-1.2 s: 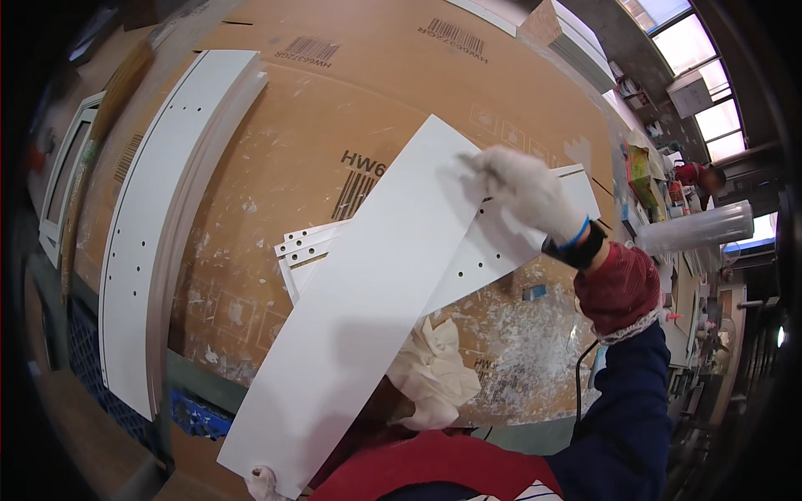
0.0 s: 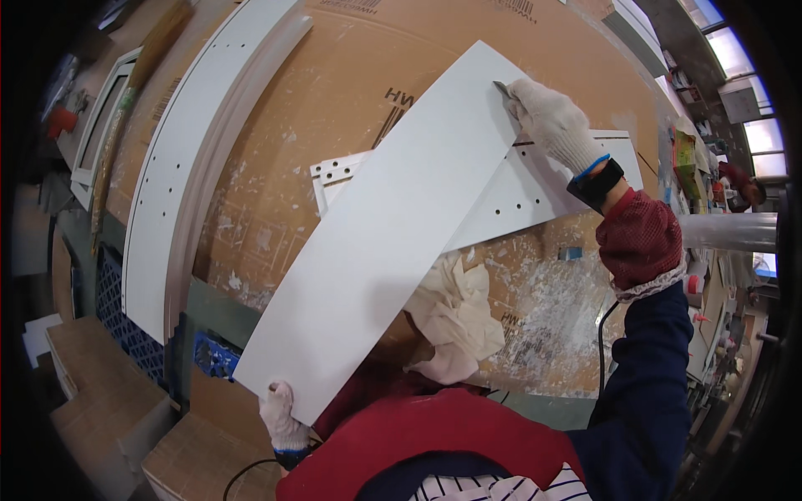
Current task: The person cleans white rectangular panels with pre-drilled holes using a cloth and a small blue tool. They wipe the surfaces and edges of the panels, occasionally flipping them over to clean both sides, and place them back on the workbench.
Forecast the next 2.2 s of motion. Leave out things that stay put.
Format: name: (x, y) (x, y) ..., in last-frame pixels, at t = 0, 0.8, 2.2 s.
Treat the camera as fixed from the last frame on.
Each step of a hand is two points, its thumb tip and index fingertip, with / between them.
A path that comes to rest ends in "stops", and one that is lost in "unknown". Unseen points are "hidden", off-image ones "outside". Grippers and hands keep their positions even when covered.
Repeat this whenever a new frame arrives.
long white panel: (395, 219) (349, 294) (351, 316)
small scraper blade: (503, 90) (389, 281) (360, 211)
left hand: (278, 380)/(278, 370) (268, 368)/(300, 323) (337, 384)/(347, 350)
right hand: (520, 106)/(521, 102) (397, 316)/(394, 305) (368, 230)/(375, 216)

